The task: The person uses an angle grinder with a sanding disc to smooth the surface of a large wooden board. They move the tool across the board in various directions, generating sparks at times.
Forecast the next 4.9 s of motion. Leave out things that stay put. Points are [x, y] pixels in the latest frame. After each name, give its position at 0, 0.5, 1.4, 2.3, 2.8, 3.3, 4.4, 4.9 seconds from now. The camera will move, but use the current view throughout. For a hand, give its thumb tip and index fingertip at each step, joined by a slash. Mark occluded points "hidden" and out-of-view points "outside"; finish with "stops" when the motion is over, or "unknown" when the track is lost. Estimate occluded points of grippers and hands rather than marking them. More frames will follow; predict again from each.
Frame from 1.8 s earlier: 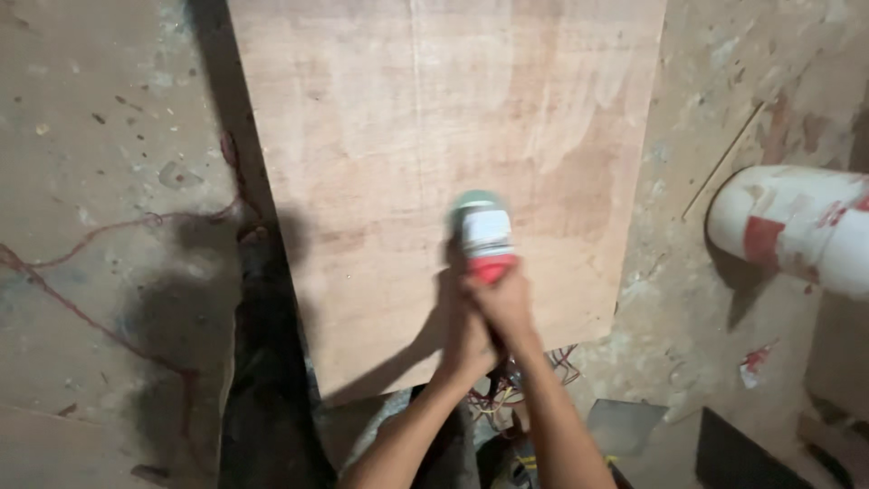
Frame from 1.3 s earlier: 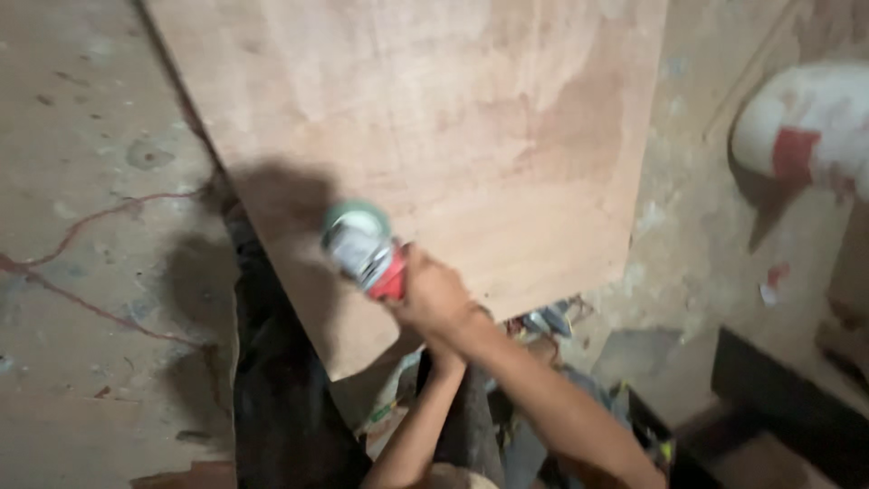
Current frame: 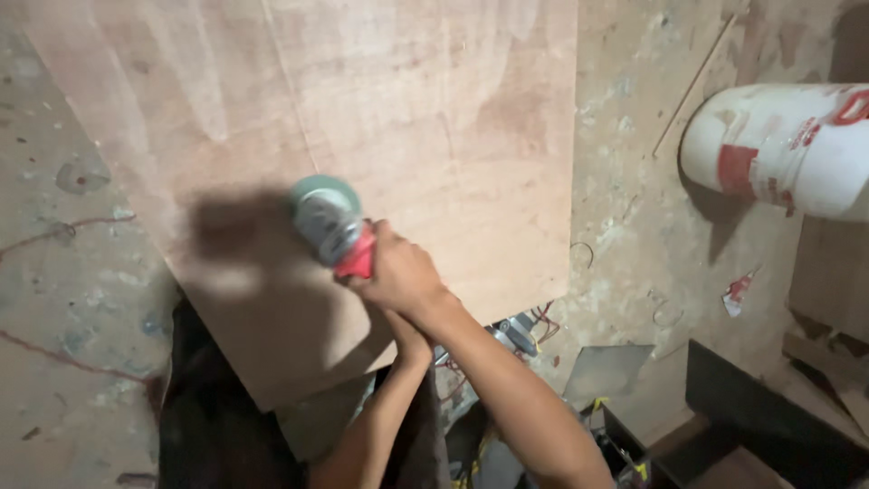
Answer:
red and black angle grinder: [357, 254] [546, 223] [540, 19] [322, 275] [304, 269] [453, 145] [306, 179] [250, 115]
left hand: [413, 284]/[418, 265] [542, 263]/[514, 210] [530, 109]/[495, 41] [359, 302]/[365, 272] [341, 293]/[360, 263] [399, 211]/[435, 196] [327, 211]/[356, 182] [272, 175]/[312, 145]
right hand: [353, 274]/[381, 230] [522, 213]/[530, 207] [510, 20]/[525, 40] [314, 295]/[342, 246] [284, 299]/[302, 245] [406, 152]/[430, 157] [285, 194]/[314, 139] [215, 143]/[257, 102]

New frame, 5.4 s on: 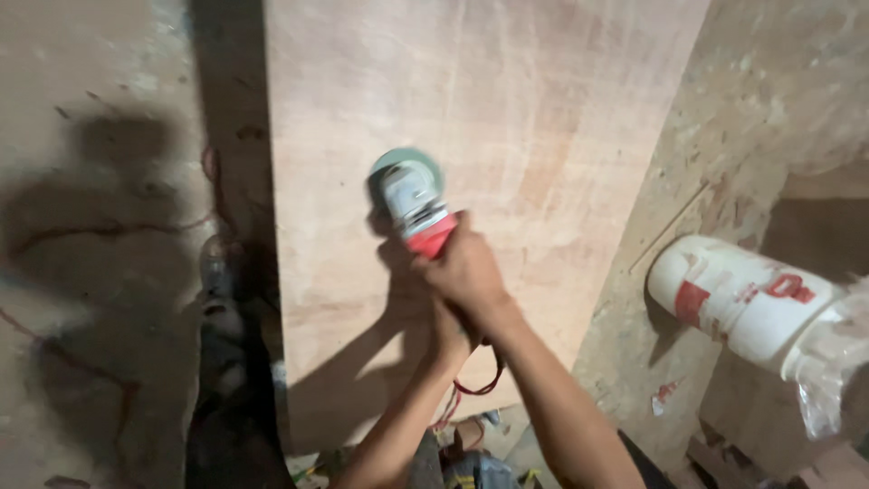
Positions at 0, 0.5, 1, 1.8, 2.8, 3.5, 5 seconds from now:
red and black angle grinder: [434, 239] [539, 263] [548, 250] [367, 478] outside [369, 45] outside
left hand: [439, 273]/[469, 264] [552, 291]/[539, 273] [547, 328]/[529, 286] outside/[315, 460] outside [325, 127]/[327, 87] [450, 50]/outside
right hand: [420, 258]/[454, 229] [514, 273]/[534, 258] [531, 263]/[543, 268] [357, 475]/[359, 458] outside/[257, 481] outside/[349, 32] outside

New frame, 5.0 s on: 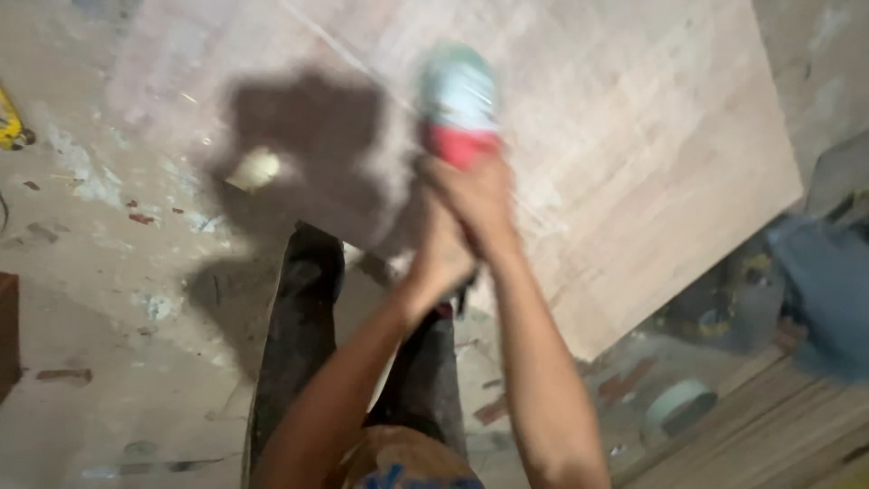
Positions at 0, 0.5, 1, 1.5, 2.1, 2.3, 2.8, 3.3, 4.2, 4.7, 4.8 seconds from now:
red and black angle grinder: [463, 149] [353, 121] [579, 190] [508, 53] [468, 133] [391, 8] outside outside [473, 228] [486, 316] [494, 306]
left hand: [494, 234]/[456, 176] [418, 188]/[373, 139] [557, 270]/[536, 201] [513, 149]/[456, 77] [478, 214]/[430, 145] [442, 96]/[368, 23] [472, 34]/outside outside [358, 331]/[374, 301] [356, 365]/[367, 352] [330, 293]/[342, 274]
right hand: [432, 166]/[449, 167] [339, 148]/[381, 103] [552, 180]/[559, 186] [473, 74]/[500, 75] [433, 142]/[450, 134] [364, 26]/[403, 15] outside outside [510, 216]/[483, 182] [527, 321]/[492, 281] [537, 307]/[501, 268]

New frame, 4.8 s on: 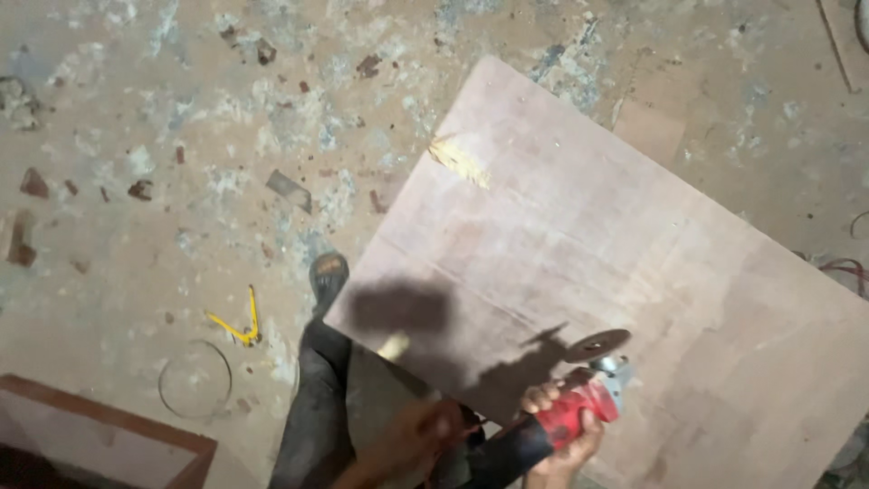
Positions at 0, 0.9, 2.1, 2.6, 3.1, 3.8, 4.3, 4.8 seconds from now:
red and black angle grinder: [559, 421] [448, 341] [479, 397] [492, 310] [477, 232] [472, 229] [464, 233] [446, 217]
left hand: [443, 416]/[450, 405] [428, 84]/[421, 90] [467, 224]/[480, 202] [413, 352]/[418, 323] [459, 285]/[449, 244] [460, 281]/[448, 232] [443, 291]/[436, 246] [436, 272]/[422, 229]
right hand: [593, 420]/[561, 391] [474, 342]/[463, 322] [503, 402]/[494, 377] [493, 294]/[502, 297] [453, 215]/[470, 223] [455, 218]/[468, 220] [441, 221]/[452, 220] [424, 209]/[435, 214]

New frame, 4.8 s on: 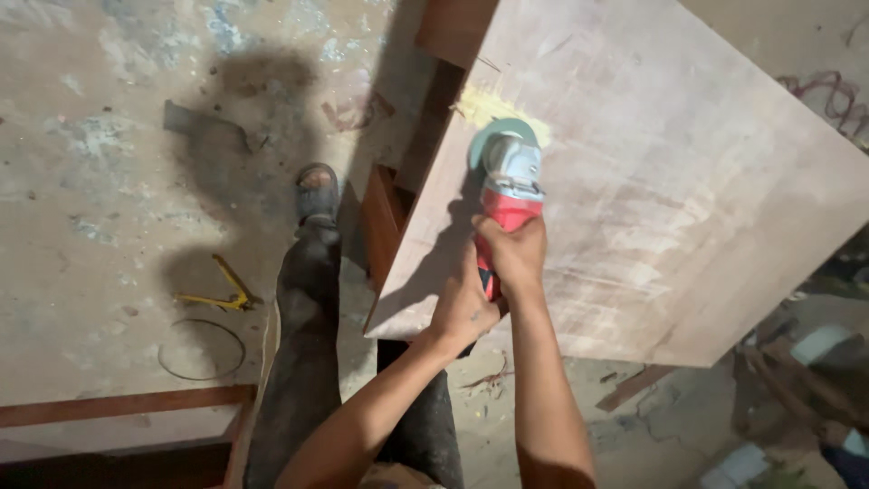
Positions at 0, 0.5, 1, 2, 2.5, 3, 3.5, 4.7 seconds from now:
red and black angle grinder: [508, 217] [492, 207] [522, 173] [509, 199] [547, 296] [574, 382] [596, 323] [592, 307]
left hand: [510, 294]/[472, 231] [501, 281]/[461, 222] [522, 251]/[481, 191] [518, 272]/[477, 216] [495, 369]/[486, 305] [531, 430]/[531, 408] [564, 353]/[570, 330] [447, 89]/[438, 93]
right hand: [480, 219]/[493, 217] [465, 207]/[493, 193] [493, 174]/[512, 171] [481, 200]/[513, 189] [568, 282]/[548, 263] [602, 388]/[579, 349] [575, 328]/[573, 318] [551, 305]/[572, 320]

